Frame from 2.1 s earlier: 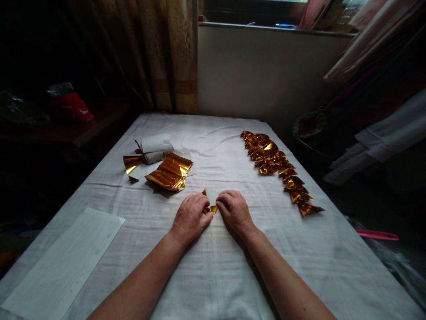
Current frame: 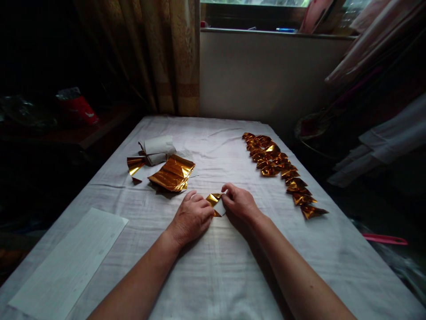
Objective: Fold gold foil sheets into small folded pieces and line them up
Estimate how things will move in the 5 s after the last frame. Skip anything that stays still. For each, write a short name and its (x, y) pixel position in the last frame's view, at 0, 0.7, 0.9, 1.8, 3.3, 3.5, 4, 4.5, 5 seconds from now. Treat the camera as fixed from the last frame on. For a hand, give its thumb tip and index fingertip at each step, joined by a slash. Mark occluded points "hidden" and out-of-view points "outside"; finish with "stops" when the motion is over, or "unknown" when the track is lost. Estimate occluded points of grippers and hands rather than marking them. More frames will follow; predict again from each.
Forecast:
left hand: (213, 215)/(213, 218) (208, 205)/(210, 205) (208, 205)/(210, 206) (214, 212)/(211, 206) (198, 209)/(206, 200) (200, 208)/(203, 209) (202, 205)/(206, 207) (206, 209)/(209, 205) (207, 212)/(208, 205)
right hand: (225, 196)/(221, 194) (233, 210)/(224, 203) (233, 205)/(227, 202) (223, 206)/(222, 208) (214, 217)/(219, 212) (215, 215)/(218, 213) (216, 210)/(217, 212) (215, 213)/(216, 210) (222, 208)/(218, 207)

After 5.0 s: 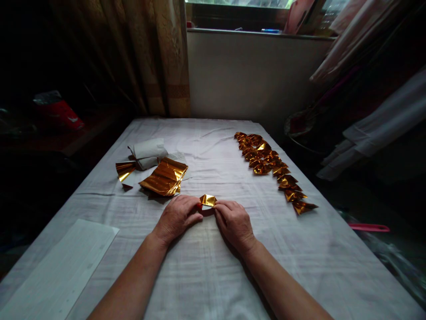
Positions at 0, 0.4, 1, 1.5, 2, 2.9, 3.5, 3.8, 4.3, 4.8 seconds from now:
small folded gold foil piece: (208, 204) (209, 201) (209, 201) (204, 199) (211, 200) (208, 199) (209, 200) (209, 199) (209, 191) (209, 185)
left hand: (201, 214)/(201, 208) (201, 202)/(199, 205) (199, 200)/(199, 200) (199, 199)/(200, 199) (206, 204)/(209, 199) (204, 214)/(208, 201) (203, 209)/(208, 201) (205, 203)/(204, 203) (201, 190)/(199, 195) (202, 185)/(202, 189)
right hand: (216, 209)/(212, 209) (219, 206)/(218, 209) (220, 202)/(219, 200) (203, 216)/(201, 199) (213, 218)/(214, 198) (211, 215)/(215, 194) (214, 213)/(213, 196) (215, 209)/(212, 197) (217, 189)/(211, 192) (215, 184)/(212, 182)

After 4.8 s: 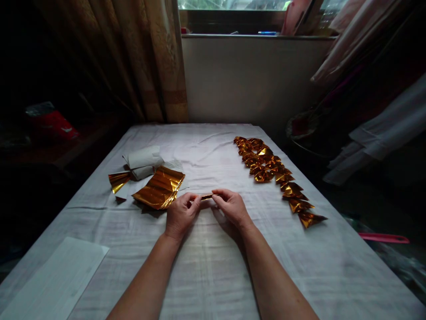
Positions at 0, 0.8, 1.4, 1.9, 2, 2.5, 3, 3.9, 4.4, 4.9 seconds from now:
small folded gold foil piece: (206, 197) (206, 197) (206, 197) (205, 197) (205, 198) (206, 198) (207, 198) (216, 189) (262, 186) (267, 191)
right hand: (213, 196)/(210, 193) (216, 193)/(210, 197) (216, 194)/(210, 199) (215, 195)/(209, 198) (216, 195)/(210, 198) (214, 196)/(209, 198) (216, 194)/(210, 198) (230, 188)/(227, 187) (280, 188)/(277, 185) (282, 190)/(281, 187)

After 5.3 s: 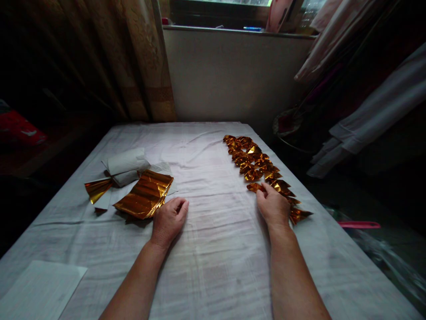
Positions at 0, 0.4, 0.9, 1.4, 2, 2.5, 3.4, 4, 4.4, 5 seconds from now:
gold foil sheet with white back: (144, 195) (144, 195) (144, 195) (144, 195) (147, 187) (147, 190) (148, 185) (191, 217) (193, 220) (202, 219)
left hand: (187, 202)/(187, 208) (186, 202)/(186, 208) (186, 202)/(187, 208) (186, 201)/(187, 208) (166, 198)/(159, 186) (157, 202)/(155, 200) (160, 192)/(158, 193) (178, 205)/(174, 193) (164, 220)/(180, 213) (182, 219)/(188, 220)
right hand: (261, 190)/(262, 183) (258, 190)/(258, 181) (259, 189)/(261, 180) (238, 189)/(236, 189) (232, 192)/(230, 193) (232, 192)/(230, 193) (232, 191)/(230, 191) stops

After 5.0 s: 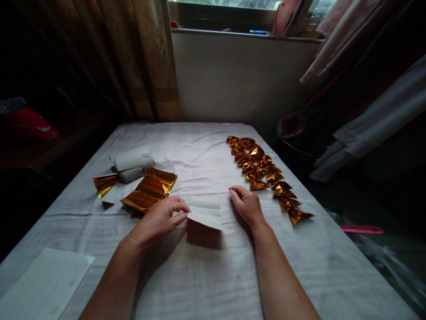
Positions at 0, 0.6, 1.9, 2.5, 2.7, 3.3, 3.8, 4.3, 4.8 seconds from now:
gold foil sheet with white back: (204, 216) (204, 218) (208, 212) (206, 209) (206, 209) (204, 207) (203, 207) (203, 208) (200, 209)
left hand: (186, 215)/(191, 217) (186, 219)/(191, 216) (194, 209)/(195, 211) (191, 207)/(188, 209) (193, 207)/(190, 208) (195, 201)/(191, 208) (193, 200)/(189, 208) stops
right hand: (231, 191)/(228, 191) (217, 206)/(215, 200) (217, 197)/(214, 195) (215, 197)/(217, 206) (213, 198)/(215, 203) (215, 195)/(216, 200) (215, 195)/(216, 198) (215, 194)/(216, 200) (211, 196)/(211, 203)

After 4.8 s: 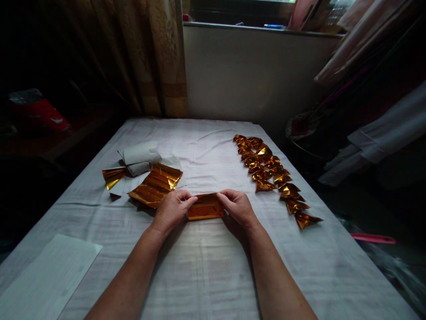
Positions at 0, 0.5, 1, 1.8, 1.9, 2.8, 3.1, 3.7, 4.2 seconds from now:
left hand: (196, 198)/(192, 205) (194, 199)/(191, 200) (198, 202)/(195, 203) (199, 205)/(194, 203) (199, 205)/(194, 203) (196, 218)/(197, 204) (190, 219)/(197, 209) stops
right hand: (217, 194)/(216, 201) (215, 198)/(215, 200) (214, 199)/(213, 201) (206, 209)/(210, 208) (205, 212)/(209, 210) (214, 214)/(207, 213) (216, 215)/(208, 214) (183, 243)/(187, 216) (213, 239)/(214, 214)

